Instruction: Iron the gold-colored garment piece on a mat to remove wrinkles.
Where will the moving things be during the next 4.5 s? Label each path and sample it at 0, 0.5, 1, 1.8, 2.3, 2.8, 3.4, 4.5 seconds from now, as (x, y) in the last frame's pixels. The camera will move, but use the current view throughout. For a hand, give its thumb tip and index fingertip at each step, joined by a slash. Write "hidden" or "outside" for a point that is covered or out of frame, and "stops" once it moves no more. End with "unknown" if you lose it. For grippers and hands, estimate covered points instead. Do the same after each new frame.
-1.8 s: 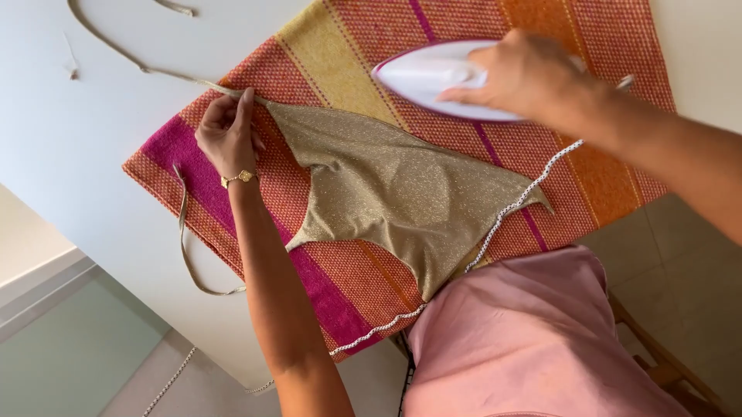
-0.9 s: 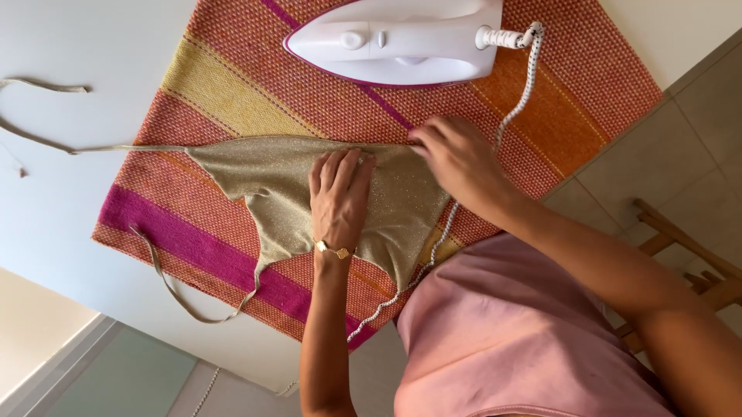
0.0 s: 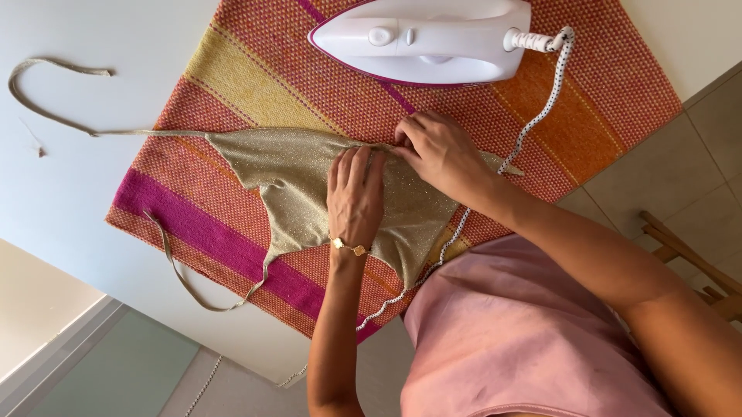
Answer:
gold glittery halter garment: (327, 191) (343, 195) (343, 199) (353, 193) (336, 190) stops
white and magenta iron: (422, 41) (422, 41) (422, 41) (422, 41) (422, 41) (414, 47) (520, 150) (486, 150)
left hand: (377, 167)/(382, 154) (350, 134)/(345, 129) (374, 149)/(369, 149) (359, 154)/(354, 142) (419, 184)/(437, 165) (420, 184)/(440, 163) (414, 191)/(432, 176) (408, 188)/(418, 171)
right hand: (401, 150)/(403, 144) (390, 152)/(395, 146) (395, 154)/(395, 150) (467, 163)/(470, 146) (512, 170)/(492, 144) (387, 53)/(407, 17) (516, 186)/(537, 142) (487, 174)/(508, 147)

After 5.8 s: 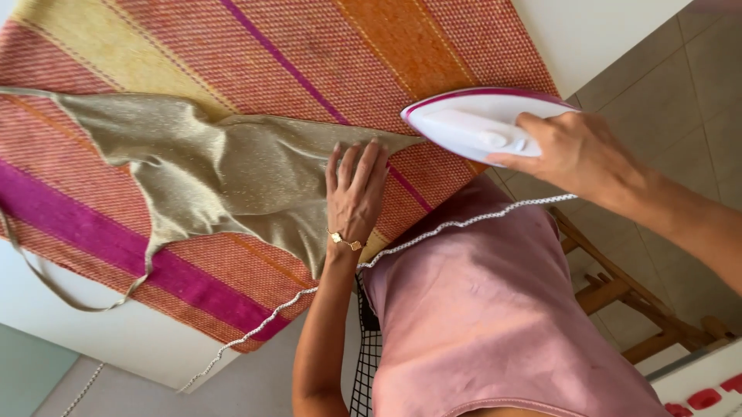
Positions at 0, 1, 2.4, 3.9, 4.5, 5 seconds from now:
white and magenta iron: (493, 127) (514, 67) (498, 74) (442, 122) (436, 121) (424, 121)
left hand: (380, 163)/(384, 146) (375, 160)/(389, 141) (372, 165)/(388, 143) (355, 187)/(366, 162) (436, 262)/(450, 258) (446, 265)/(458, 257)
right hand: (498, 158)/(529, 136) (428, 155)/(422, 139) (488, 94)/(506, 54) (442, 151)/(470, 121) (443, 147)/(473, 119) (429, 146)/(460, 122)

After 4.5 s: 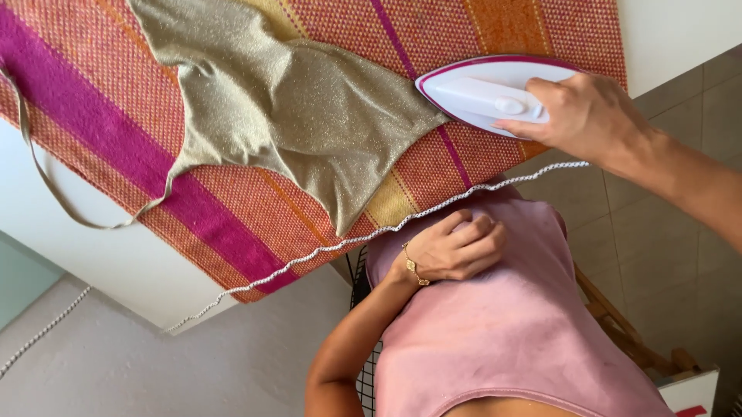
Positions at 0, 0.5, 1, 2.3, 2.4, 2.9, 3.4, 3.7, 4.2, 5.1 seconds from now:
gold glittery halter garment: (290, 110) (290, 110) (290, 110) (290, 110) (285, 109) (224, 217) (143, 352) (121, 377) (202, 345) (263, 145)
white and magenta iron: (508, 97) (497, 93) (497, 93) (566, 47) (580, 55) (579, 43) stops
left hand: (488, 238)/(500, 237) (497, 242)/(512, 236) (493, 234)/(497, 241) (455, 116)/(469, 100) (441, 115)/(468, 92) (206, 406)/outside outside outside outside (239, 68)/(219, 48)
right hand: (505, 128)/(543, 104) (493, 124)/(531, 104) (486, 123)/(526, 99) (566, 60)/(616, 22) (590, 41)/outside (214, 34)/(94, 88) (153, 241)/(60, 246) (219, 235)/(208, 245) (405, 188)/(391, 170) outside

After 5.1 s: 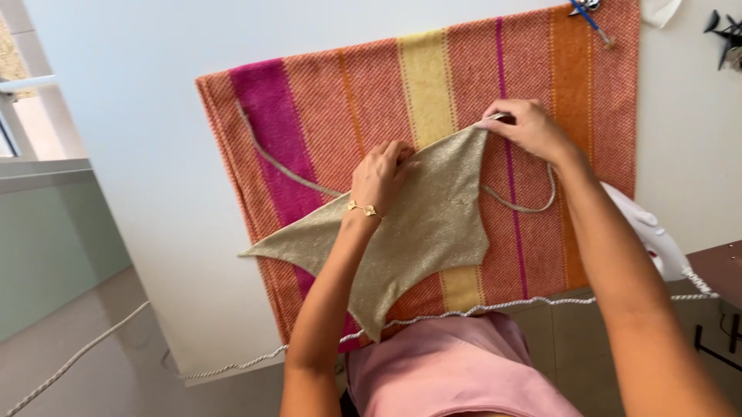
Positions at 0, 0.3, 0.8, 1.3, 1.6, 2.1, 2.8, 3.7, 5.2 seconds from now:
gold glittery halter garment: (406, 226) (411, 217) (401, 225) (396, 233) (396, 228) (394, 232) (400, 214) (409, 214) (424, 217)
white and magenta iron: (649, 232) (649, 232) (649, 232) (649, 232) (649, 232) (649, 232) (649, 232) (649, 232) (693, 202)
left hand: (415, 170)/(406, 154) (406, 162)/(395, 161) (387, 181)/(375, 180) (364, 193)/(351, 185) (345, 201)/(332, 199) (316, 234)/(296, 235) (256, 254)/(252, 266) (259, 246)/(251, 248) (367, 274)/(349, 261)
right hand: (484, 133)/(485, 128) (474, 120)/(483, 120) (419, 190)/(403, 150) (407, 207)/(383, 165) (405, 202)/(377, 167) (400, 206)/(368, 173) (473, 100)/(487, 97) (517, 129)/(538, 89) (650, 230)/(695, 225)

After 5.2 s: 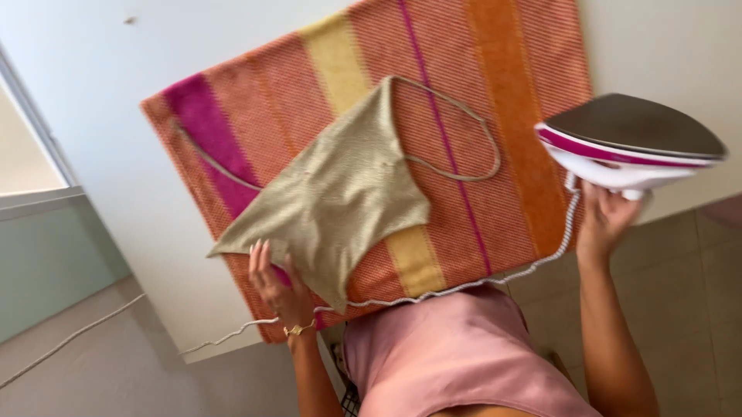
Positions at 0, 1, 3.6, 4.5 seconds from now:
gold glittery halter garment: (342, 197) (328, 196) (418, 157) (330, 178)
white and magenta iron: (628, 145) (573, 133) stops
left hand: (286, 254)/(266, 244) (237, 229)/(229, 234) (281, 314)/(297, 299) (298, 292)/(298, 279)
right hand: (589, 183)/(635, 171) (378, 80)/(381, 79) outside (391, 126)/(391, 123)

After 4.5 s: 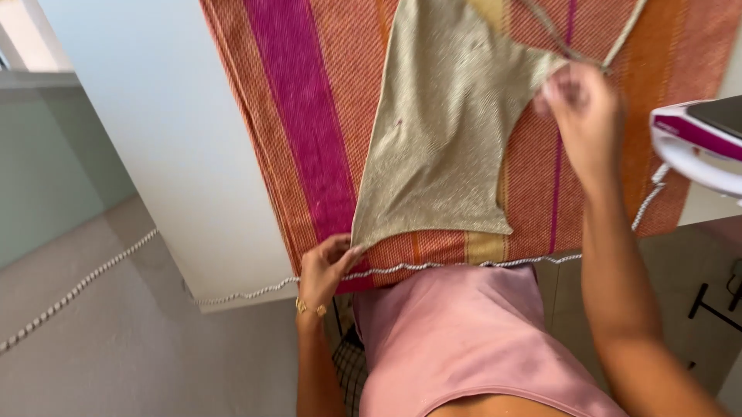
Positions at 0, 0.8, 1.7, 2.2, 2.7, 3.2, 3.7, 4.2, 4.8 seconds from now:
gold glittery halter garment: (441, 133) (453, 133) (454, 119) (454, 119) (444, 126) (454, 128) (461, 114) (454, 107) (459, 113)
left hand: (361, 253)/(356, 237) (393, 168)/(382, 144) (428, 64)/(417, 10) (380, 151)/(370, 115) (363, 195)/(358, 201) (373, 107)/(361, 123) (374, 134)/(359, 131) (375, 181)/(362, 178) (362, 225)/(358, 228)
right hand: (546, 86)/(550, 83) outside outside (396, 7)/outside (353, 50)/outside (359, 32)/outside outside outside (514, 223)/(510, 221)

